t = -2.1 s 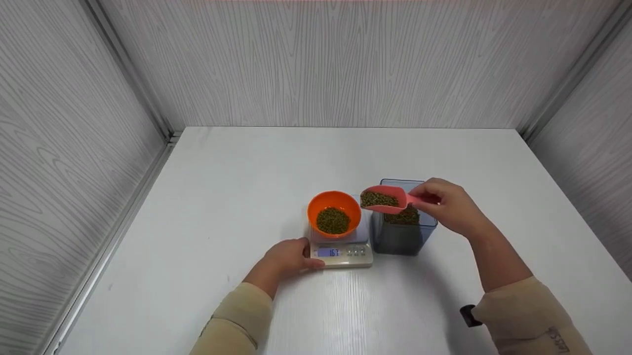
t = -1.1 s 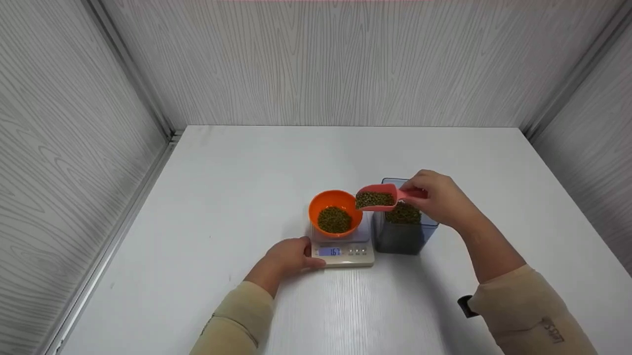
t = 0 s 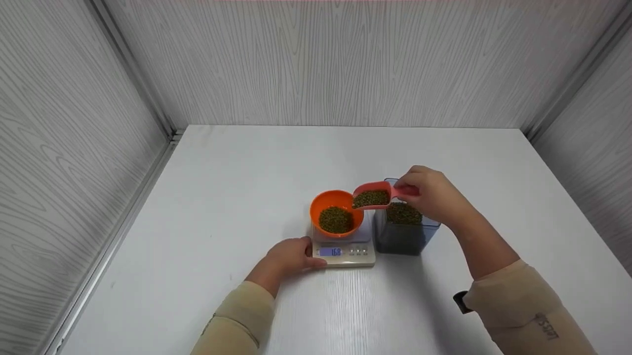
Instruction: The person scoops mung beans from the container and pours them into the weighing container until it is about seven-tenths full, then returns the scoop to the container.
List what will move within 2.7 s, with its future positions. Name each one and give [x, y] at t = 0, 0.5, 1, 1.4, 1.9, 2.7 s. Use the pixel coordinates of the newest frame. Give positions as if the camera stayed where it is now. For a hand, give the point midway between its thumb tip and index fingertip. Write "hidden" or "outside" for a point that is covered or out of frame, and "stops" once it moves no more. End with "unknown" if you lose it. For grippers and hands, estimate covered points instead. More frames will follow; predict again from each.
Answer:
pink plastic scoop: [381, 194] [376, 193] [369, 193] [365, 197] [366, 198] [375, 196]
right hand: [392, 189] [387, 189] [379, 190] [375, 194] [374, 195] [386, 192]

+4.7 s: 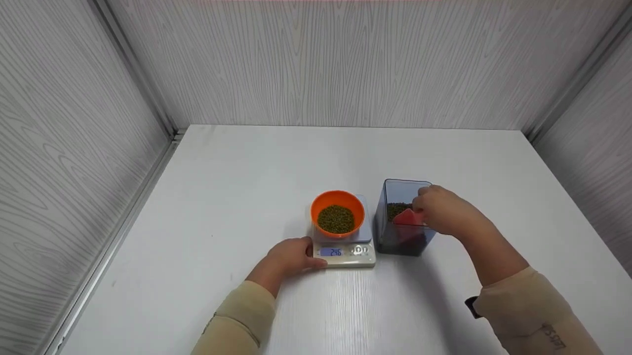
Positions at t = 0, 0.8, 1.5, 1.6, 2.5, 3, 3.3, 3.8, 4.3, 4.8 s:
pink plastic scoop: [410, 220] [403, 219] [405, 214] [406, 212] [416, 207] [422, 207] [424, 207] [425, 206] [414, 195] [390, 200]
right hand: [418, 211] [408, 214] [410, 209] [412, 206] [426, 201] [435, 204] [437, 205] [437, 206] [427, 195] [403, 197]

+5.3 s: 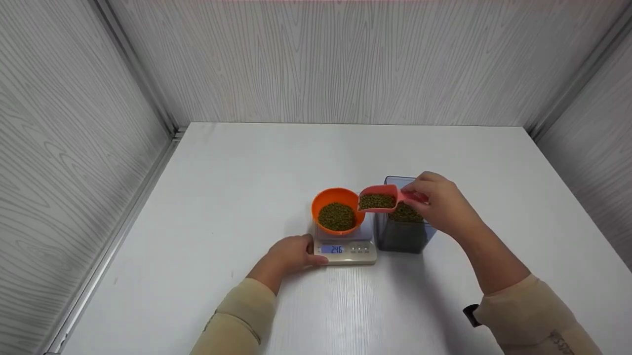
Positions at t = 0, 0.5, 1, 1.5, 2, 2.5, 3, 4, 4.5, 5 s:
pink plastic scoop: [388, 198] [386, 197] [384, 195] [376, 192] [375, 193] [387, 186] [418, 175] [418, 204] [411, 209] [409, 205]
right hand: [398, 194] [397, 193] [396, 192] [387, 189] [386, 190] [401, 185] [433, 175] [430, 194] [418, 198] [417, 196]

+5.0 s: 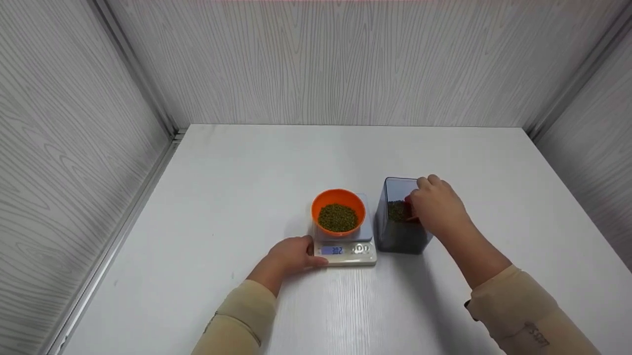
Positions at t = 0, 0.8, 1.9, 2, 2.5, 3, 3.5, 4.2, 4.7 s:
pink plastic scoop: [409, 206] [404, 206] [402, 211] [402, 211] [403, 211] [409, 211] [415, 210] [422, 211] [425, 210]
right hand: [417, 197] [412, 199] [408, 207] [407, 206] [409, 208] [417, 207] [426, 205] [434, 207] [439, 207]

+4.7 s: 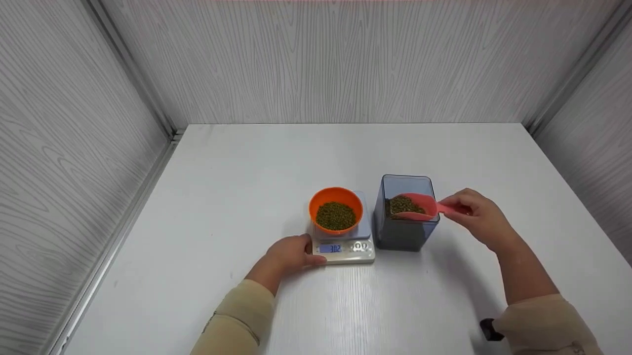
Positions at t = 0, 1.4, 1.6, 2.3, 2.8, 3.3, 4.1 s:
pink plastic scoop: [423, 207] [406, 192] [396, 193] [384, 199] [381, 200] [380, 199] [370, 199]
right hand: [436, 203] [421, 191] [411, 191] [396, 196] [393, 196] [391, 196] [382, 194]

